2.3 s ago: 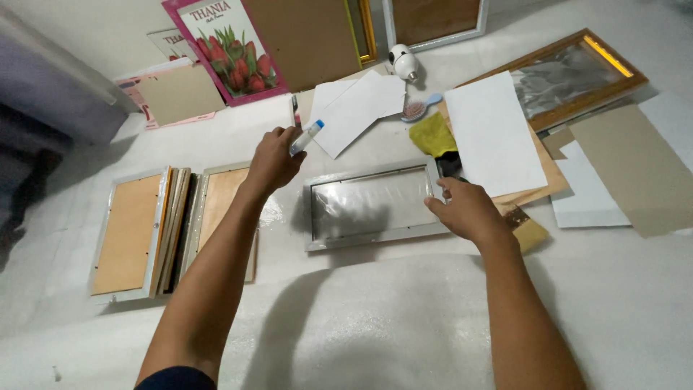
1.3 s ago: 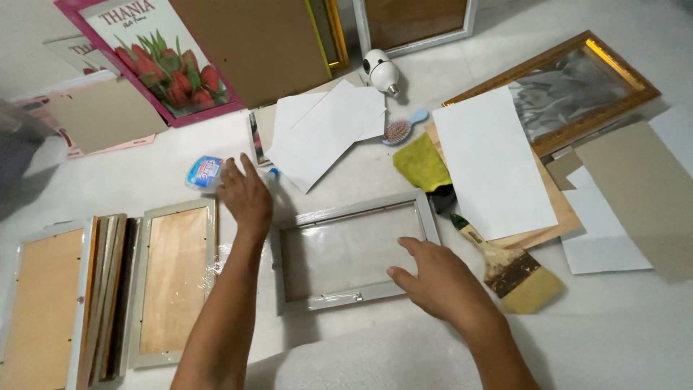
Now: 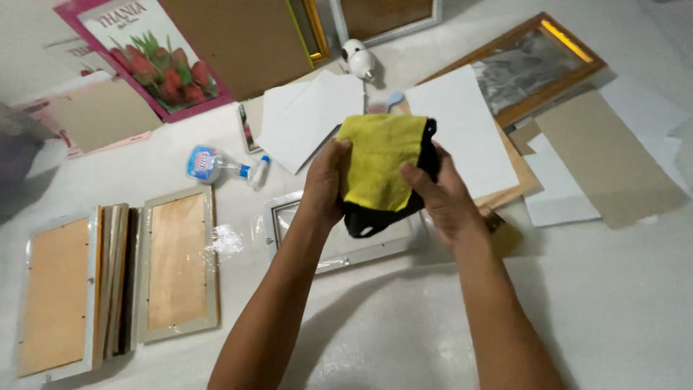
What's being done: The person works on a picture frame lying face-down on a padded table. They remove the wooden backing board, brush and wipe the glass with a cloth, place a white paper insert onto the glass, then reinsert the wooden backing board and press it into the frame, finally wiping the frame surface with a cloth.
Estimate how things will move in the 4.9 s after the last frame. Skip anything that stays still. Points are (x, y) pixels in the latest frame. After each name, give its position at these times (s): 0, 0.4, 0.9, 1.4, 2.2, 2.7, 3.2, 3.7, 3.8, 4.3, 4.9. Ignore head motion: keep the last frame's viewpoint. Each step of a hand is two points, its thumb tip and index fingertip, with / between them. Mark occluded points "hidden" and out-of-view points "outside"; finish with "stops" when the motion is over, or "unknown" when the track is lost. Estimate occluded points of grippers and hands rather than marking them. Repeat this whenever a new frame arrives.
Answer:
yellow and black cloth: (384, 169) (378, 224) (389, 212) (399, 211) (337, 248) (327, 244) (316, 230) (383, 207) (406, 202) (299, 248) (373, 219)
left hand: (348, 144)/(353, 145) (350, 262)/(340, 262) (348, 329)/(314, 308) (334, 299)/(263, 283) (313, 294)/(264, 279) (326, 303)/(269, 279) (332, 299)/(273, 280) (332, 298)/(270, 280) (333, 297)/(271, 279) (332, 305)/(269, 279) (334, 297)/(272, 280)
right hand: (394, 161)/(423, 142) (396, 232)/(379, 209) (405, 231)/(394, 201) (406, 231)/(403, 199) (334, 271)/(317, 251) (326, 256)/(315, 244) (313, 248)/(303, 230) (379, 229)/(379, 212) (402, 222)/(411, 210) (291, 260)/(295, 242) (370, 238)/(367, 222)

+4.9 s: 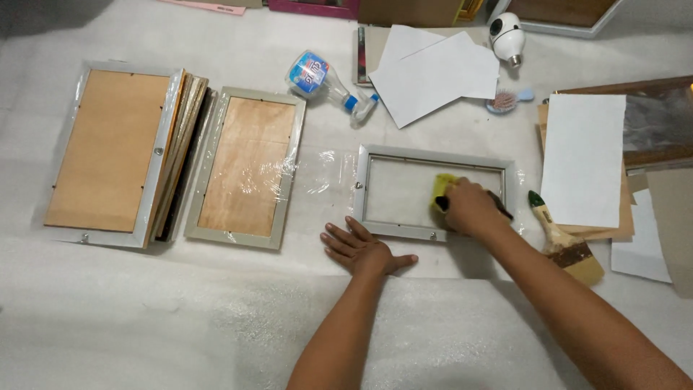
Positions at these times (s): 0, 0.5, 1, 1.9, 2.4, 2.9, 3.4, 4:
yellow and black cloth: (449, 195) (461, 201) (421, 202) (454, 192) (416, 200) (442, 186) (429, 194) (473, 183)
right hand: (453, 214)/(451, 197) (446, 212)/(444, 203) (401, 221)/(396, 207) (436, 214)/(437, 205) (401, 219)/(409, 212) (416, 215)/(425, 183) (403, 217)/(405, 210) (463, 200)/(458, 192)

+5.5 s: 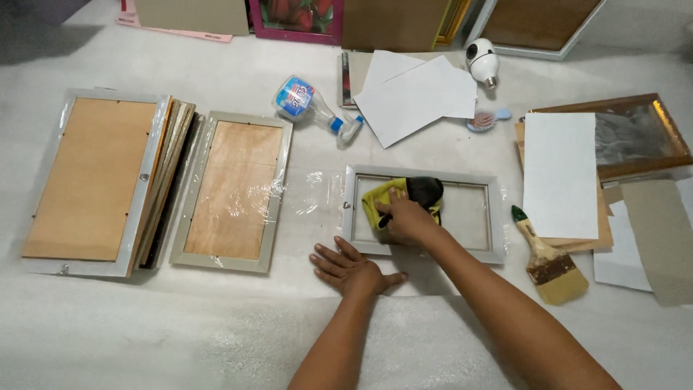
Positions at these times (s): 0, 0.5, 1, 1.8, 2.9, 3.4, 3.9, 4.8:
yellow and black cloth: (400, 198) (408, 213) (432, 217) (455, 204) (400, 202) (466, 210) (505, 240) (533, 276)
right hand: (390, 226)/(372, 204) (387, 241)/(391, 206) (417, 233)/(420, 224) (436, 214)/(442, 207) (379, 222)/(381, 219) (464, 222)/(460, 215) (517, 243)/(516, 246) (586, 227)/(589, 240)

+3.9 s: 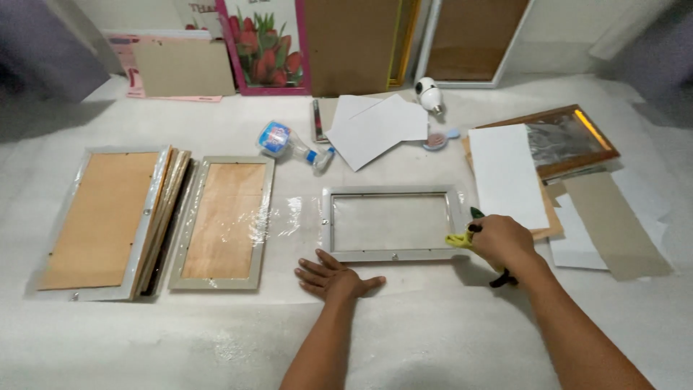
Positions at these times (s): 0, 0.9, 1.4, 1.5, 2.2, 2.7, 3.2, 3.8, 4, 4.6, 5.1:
yellow and black cloth: (470, 239) (510, 271) stops
white paper sheet: (368, 132) (368, 132) (368, 132) (368, 132) (368, 132) (368, 132) (368, 132) (377, 119) (375, 109) stops
left hand: (382, 280)/(315, 252) (376, 278)/(310, 253) (376, 279)/(310, 254) (376, 279)/(310, 255) (377, 279)/(311, 255) (371, 285)/(312, 249) (391, 190)/(372, 178) (399, 163)/(384, 143) (385, 150)/(377, 127) (382, 136)/(376, 133) (381, 138)/(373, 134)
right hand: (474, 236)/(477, 241) (541, 221)/(549, 233) (543, 218)/(569, 225) (547, 216)/(569, 222) (501, 164)/(521, 145) (420, 240)/(423, 227) (417, 235)/(417, 221) (411, 234)/(410, 221) (408, 233)/(406, 223) (400, 236)/(402, 231) (401, 235)/(400, 232)

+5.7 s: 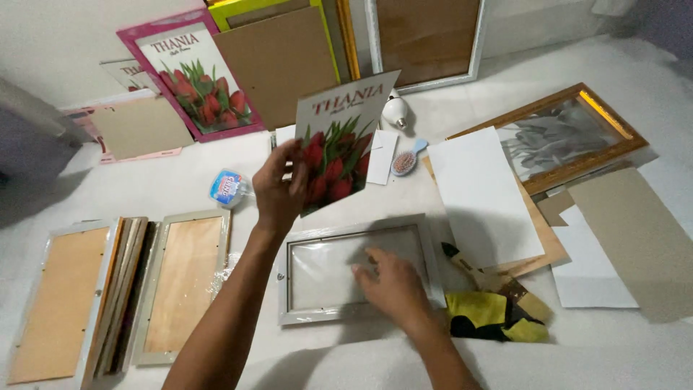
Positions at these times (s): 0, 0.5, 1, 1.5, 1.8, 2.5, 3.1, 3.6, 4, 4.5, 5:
tulip print paper insert: (338, 143) (354, 284) (363, 277) (360, 274) stops
clear plastic film: (225, 275) (225, 275) (225, 275) (225, 275) (225, 275) (225, 275) (225, 275) (225, 275) (225, 275) (225, 275) (246, 292)
left hand: (303, 161)/(299, 142) (337, 319)/(347, 307) (332, 311)/(330, 301) (329, 313)/(321, 297) (332, 318)/(318, 298) (349, 336)/(339, 303) (351, 336)/(341, 304) (247, 298)/(255, 306) (226, 315)/(234, 315) (242, 296)/(237, 305) (219, 315)/(225, 318)
right hand: (357, 271)/(367, 251) (402, 282)/(406, 263) (429, 283)/(439, 252) (413, 292)/(427, 264) (407, 306)/(414, 270) (405, 321)/(401, 291) (401, 319)/(403, 290) (394, 327)/(402, 290) (396, 324)/(402, 292) (394, 325)/(401, 296) (398, 323)/(401, 298)

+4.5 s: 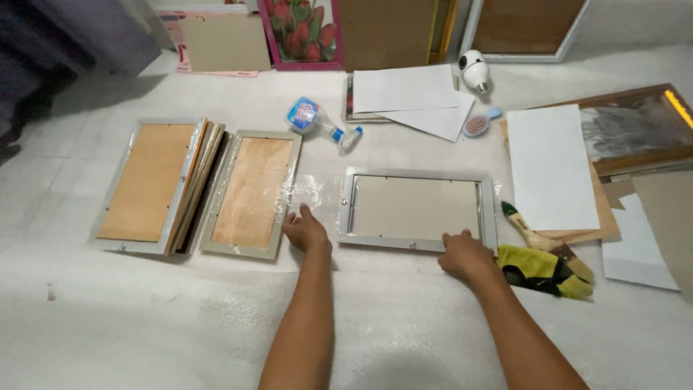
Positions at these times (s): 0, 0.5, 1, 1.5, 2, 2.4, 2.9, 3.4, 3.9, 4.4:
clear plastic film: (311, 195) (313, 199) (324, 196) (393, 198) (405, 201) (410, 203) (412, 201) (412, 201) (421, 203) (411, 202)
left hand: (304, 205)/(295, 213) (284, 214)/(292, 216) (327, 194)/(324, 195) (414, 242)/(414, 233) (422, 255)/(427, 243) (411, 236)/(408, 214) stops
right hand: (439, 259)/(446, 239) (445, 258)/(448, 240) (442, 256)/(446, 240) (443, 220)/(469, 205) (447, 210)/(471, 196) (440, 236)/(445, 219) (448, 221)/(481, 208) (448, 210)/(459, 206) (463, 221)/(474, 212) (456, 200)/(465, 195)

